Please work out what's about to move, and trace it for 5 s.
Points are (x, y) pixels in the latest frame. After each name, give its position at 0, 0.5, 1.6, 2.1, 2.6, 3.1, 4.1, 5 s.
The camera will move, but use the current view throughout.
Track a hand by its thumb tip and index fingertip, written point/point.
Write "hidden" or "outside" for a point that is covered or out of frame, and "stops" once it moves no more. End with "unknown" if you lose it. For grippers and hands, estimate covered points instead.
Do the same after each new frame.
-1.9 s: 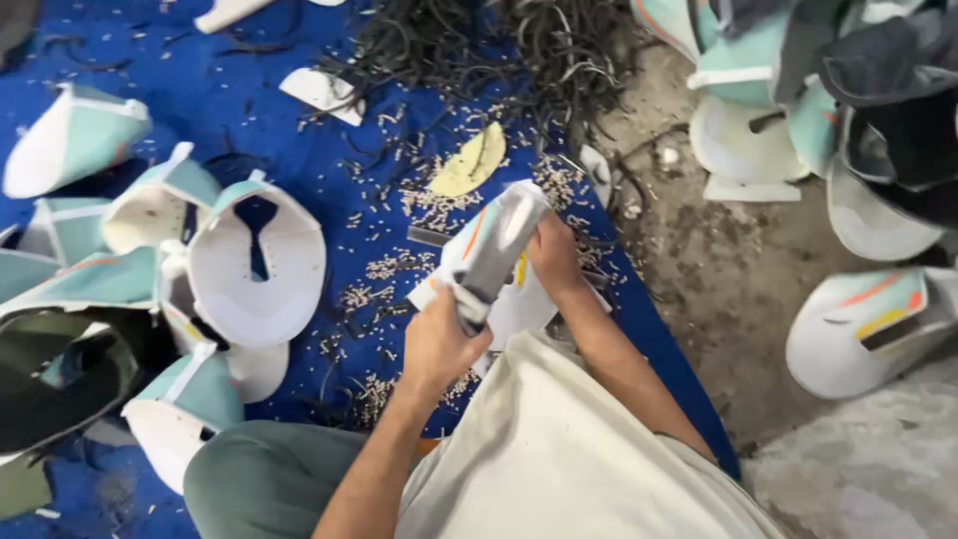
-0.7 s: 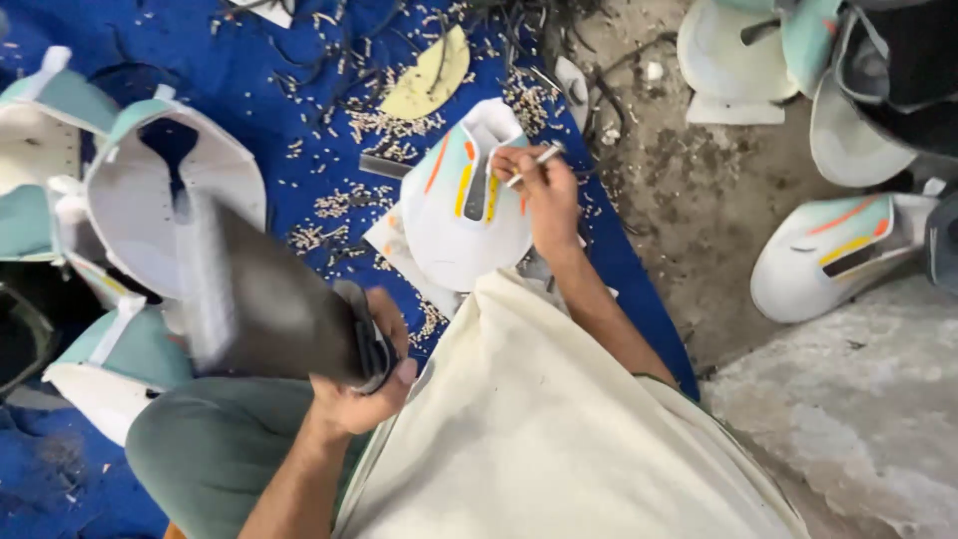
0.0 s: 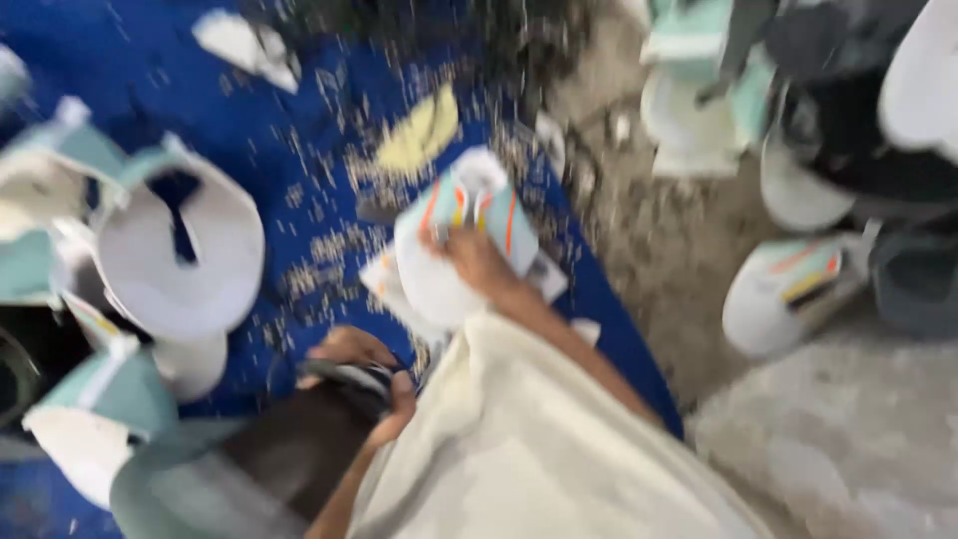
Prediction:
flat metal bar with cloth-wrapped handle: (307, 442) (387, 326) (304, 411) (398, 311) (350, 310) (392, 296) (275, 469) (261, 413)
small metal hole punch: (452, 218) (437, 237) (443, 225) (437, 236) (458, 200) (463, 208) (475, 184) (453, 181)
left hand: (408, 382)/(379, 364) (416, 342)/(387, 315) (401, 356)/(373, 347) (420, 337)/(393, 305) (398, 366)/(366, 346) (411, 350)/(382, 337) (411, 413)/(339, 381) (404, 332)/(362, 311)
right hand: (438, 248)/(427, 237) (427, 247)/(419, 231) (435, 234)/(426, 222) (430, 242)/(417, 222) (446, 198)/(444, 202) (449, 210)/(444, 218) (464, 180)/(460, 186) (441, 187)/(440, 175)

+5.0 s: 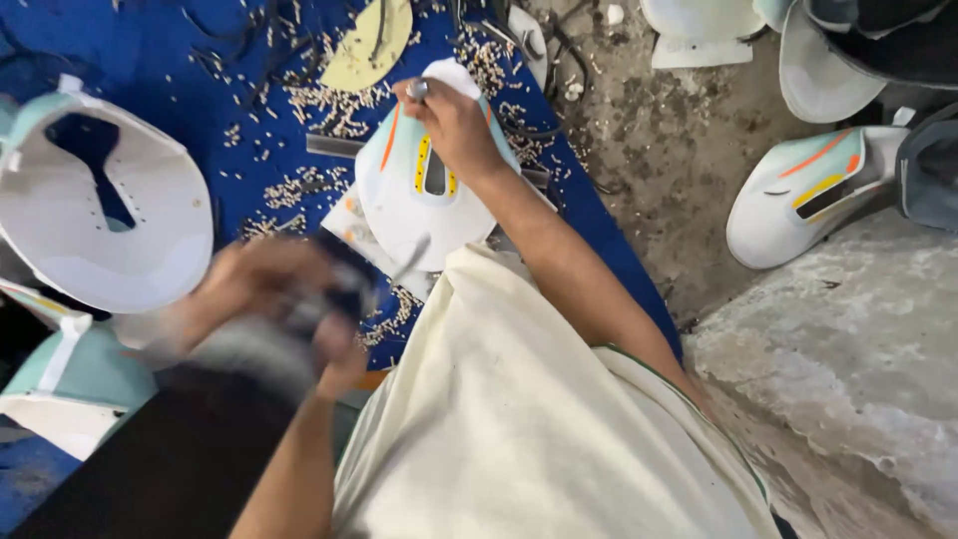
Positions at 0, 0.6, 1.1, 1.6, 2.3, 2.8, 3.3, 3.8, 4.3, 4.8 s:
flat metal bar with cloth-wrapped handle: (210, 419) (360, 380) (360, 380) (360, 380) (360, 380) (360, 380) (350, 416) outside (365, 328) (286, 493)
small metal hole punch: (418, 94) hidden hidden (709, 231) hidden hidden (441, 178) (435, 186) (458, 167) (449, 185)
white and mint shoe upper with orange stripes: hidden hidden hidden (640, 96) (427, 78) (445, 194) (439, 213) stops
left hand: (368, 302)/(310, 282) (370, 303)/(325, 279) (252, 206)/(240, 202) (496, 288)/(460, 215) (358, 126)/(378, 84) (423, 303)/(438, 262) (380, 424)/(324, 378) (376, 412)/(254, 334) (410, 356)/(368, 333) (424, 366)/(379, 353)
right hand: (405, 104)/(401, 88) (546, 137)/(533, 123) outside (661, 218)/(662, 178) (494, 59)/(481, 27) (508, 226)/(494, 203) (430, 188)/(430, 186) (428, 196)/(411, 184) (449, 166)/(444, 176) (446, 195)/(427, 185)

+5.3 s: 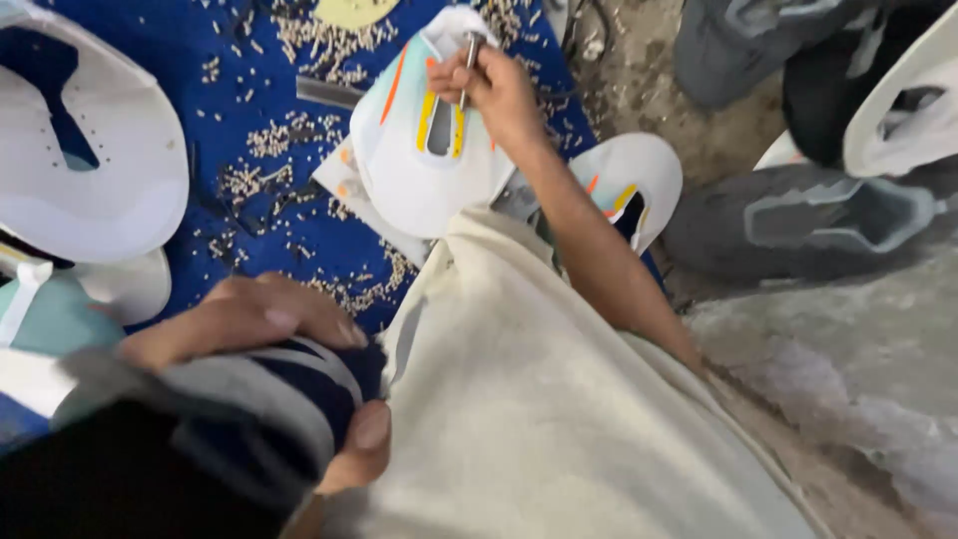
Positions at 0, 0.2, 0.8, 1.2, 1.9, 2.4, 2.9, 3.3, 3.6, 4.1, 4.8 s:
flat metal bar with cloth-wrapped handle: hidden (341, 261) (336, 259) (228, 284) (226, 324) (313, 272) (380, 228) (147, 439) (354, 190) (312, 165) (394, 163)
small metal hole punch: (469, 67) (454, 92) (456, 81) (475, 48) (482, 40) (428, 85) (428, 83) (428, 82) (447, 64) (450, 51) (487, 34)
left hand: (386, 409)/(276, 300) (415, 265)/(372, 250) (418, 256)/(376, 232) (396, 282)/(336, 245) (409, 234)/(375, 217) (359, 327)/(324, 312) (393, 289)/(363, 273) (369, 317)/(298, 287) (395, 280)/(354, 260) (398, 272)/(355, 249) (400, 235)/(366, 205)
right hand: (455, 68)/(450, 75) (448, 102)/(436, 89) (446, 94)/(444, 84) (463, 43)/(458, 45) (466, 50)/(459, 40) (410, 104)/(408, 108) (422, 153)/(406, 132) (415, 83)/(413, 92) (439, 60)/(427, 67) (442, 39)/(433, 48) (424, 74)/(422, 65)

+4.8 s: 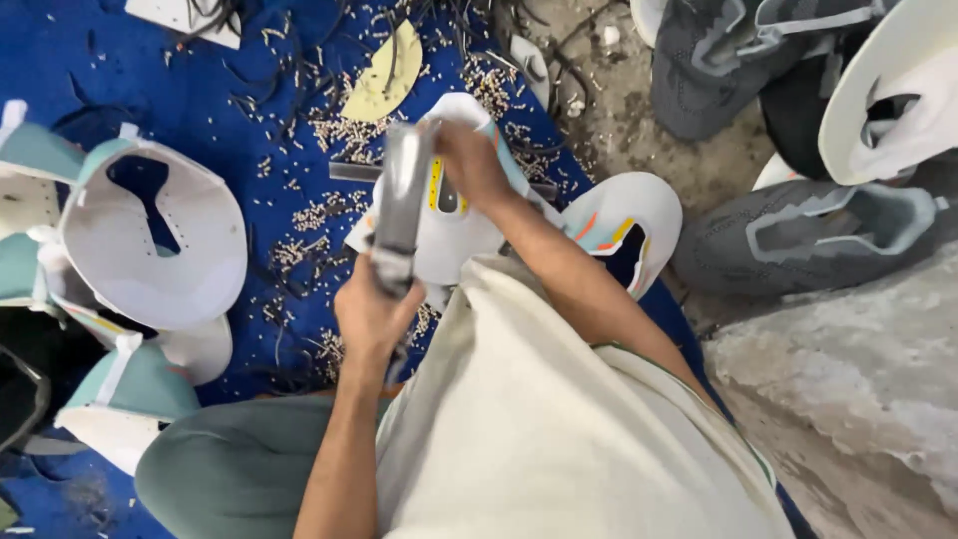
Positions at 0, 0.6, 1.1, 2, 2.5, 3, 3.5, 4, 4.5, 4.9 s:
flat metal bar with cloth-wrapped handle: (398, 225) (362, 285) (357, 410) (357, 410) (357, 410) (357, 410) (357, 410) (357, 410) (357, 410) (385, 378)
small metal hole punch: (479, 98) (507, 81) (602, 274) hidden hidden (503, 247) (511, 236) (527, 202) (543, 169) (468, 173)
white and mint shoe upper with orange stripes: (623, 229) (623, 229) (615, 249) (384, 115) (438, 179) (452, 188) stops
mint shoe upper with white lining: (154, 235) (154, 235) (154, 235) (154, 235) (154, 235) (92, 257) (2, 224) (2, 224) hidden hidden
mint and white shoe upper with heel loop: (123, 401) (123, 401) (123, 401) (123, 401) (123, 401) (123, 401) (36, 434) hidden hidden hidden
mint shoe upper with cream lining: (33, 172) (33, 172) hidden hidden hidden (17, 215) hidden hidden hidden hidden
left hand: (416, 285)/(384, 262) (390, 341)/(360, 336) (418, 186)/(381, 161) (339, 115)/(333, 93) (411, 283)/(442, 243) (104, 370)/(164, 318) (205, 449)/(225, 397) (199, 286)/(210, 230) unknown
right hand: (427, 141)/(425, 134) (496, 78)/(480, 81) (593, 281)/(601, 248) (459, 176)/(440, 100) (496, 250)/(490, 196) (510, 247)/(490, 201) (515, 239)/(496, 190) (517, 242)/(496, 194) (520, 183)/(510, 175) (460, 192)/(454, 186)

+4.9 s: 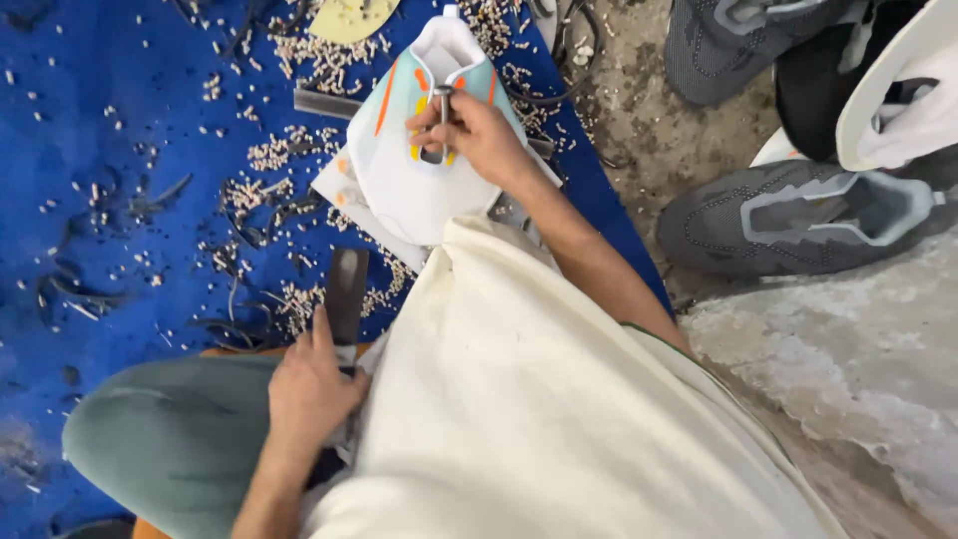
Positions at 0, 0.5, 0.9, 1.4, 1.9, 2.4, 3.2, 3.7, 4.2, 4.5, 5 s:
flat metal bar with cloth-wrapped handle: (343, 329) (206, 402) (336, 218) (391, 203) (404, 186) (395, 171) (311, 146) (345, 179) (200, 445) (278, 197) (198, 196)
small metal hole punch: (445, 111) (425, 143) (467, 78) hidden hidden hidden (479, 42) (533, 15) (392, 103) (410, 80) (416, 48)
left hand: (360, 372)/(313, 308) (345, 361)/(253, 299) (378, 284)/(340, 270) (406, 267)/(370, 258) (406, 250)/(371, 225) (404, 237)/(369, 227) (405, 256)/(349, 210) (386, 251)/(348, 236) (383, 335)/(295, 302) (367, 284)/(322, 272) (353, 281)/(297, 258)
right hand: (434, 132)/(427, 125) (419, 155)/(402, 140) (453, 90)/(447, 93) (431, 133)/(424, 119) (435, 112)/(427, 104) (441, 91)/(439, 82) (479, 20)/(465, 28) (530, 7)/(514, 13) (389, 123)/(390, 129) (395, 96)/(391, 102) (408, 53)/(407, 60)

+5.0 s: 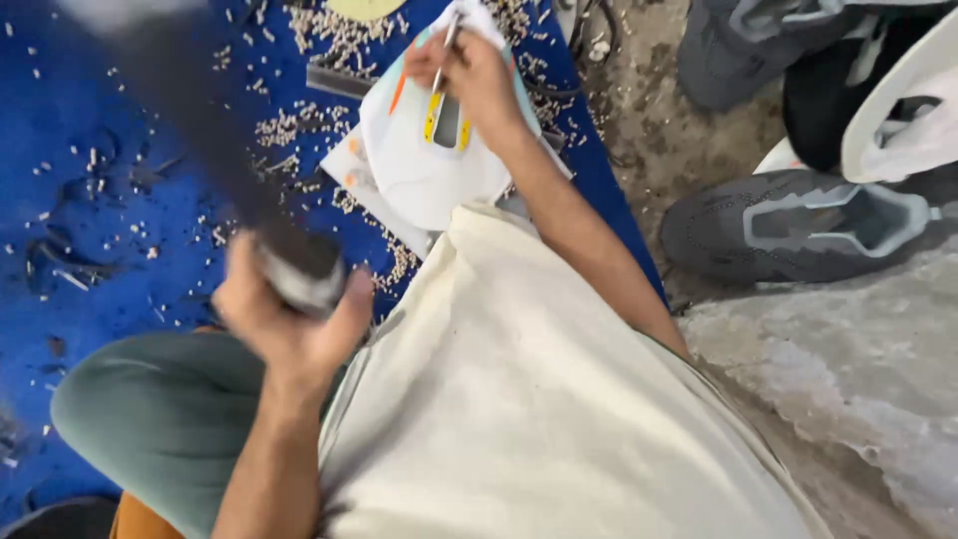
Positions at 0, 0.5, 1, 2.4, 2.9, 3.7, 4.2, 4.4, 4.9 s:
flat metal bar with cloth-wrapped handle: (232, 172) (287, 246) (203, 333) (367, 323) (367, 323) (367, 323) (367, 323) (359, 310) (296, 249)
small metal hole punch: (445, 52) (456, 55) (451, 52) (791, 168) (497, 261) (523, 197) (533, 131) (488, 111) (449, 134)
white and mint shoe upper with orange stripes: (442, 123) (442, 123) (442, 123) (489, 98) hidden hidden hidden hidden hidden
white and mint shoe upper with orange stripes: (903, 102) (903, 102) (903, 102) (903, 102) (495, 139) (467, 117) (453, 131) stops
left hand: (370, 272)/(315, 244) (386, 249)/(335, 221) (396, 256)/(335, 221) (427, 94)/(392, 58) (426, 212)/(420, 178) (400, 208)/(423, 193) (405, 294)/(404, 252) (375, 343)/(323, 288) (355, 346)/(270, 267)
right hand: (436, 56)/(434, 63) (448, 45)/(440, 53) (442, 43)/(439, 50) (755, 145)/(794, 143) (489, 263)/(485, 235) (525, 187)/(500, 147) (514, 153)/(505, 129) (471, 126)/(461, 114) (439, 146)/(428, 129)

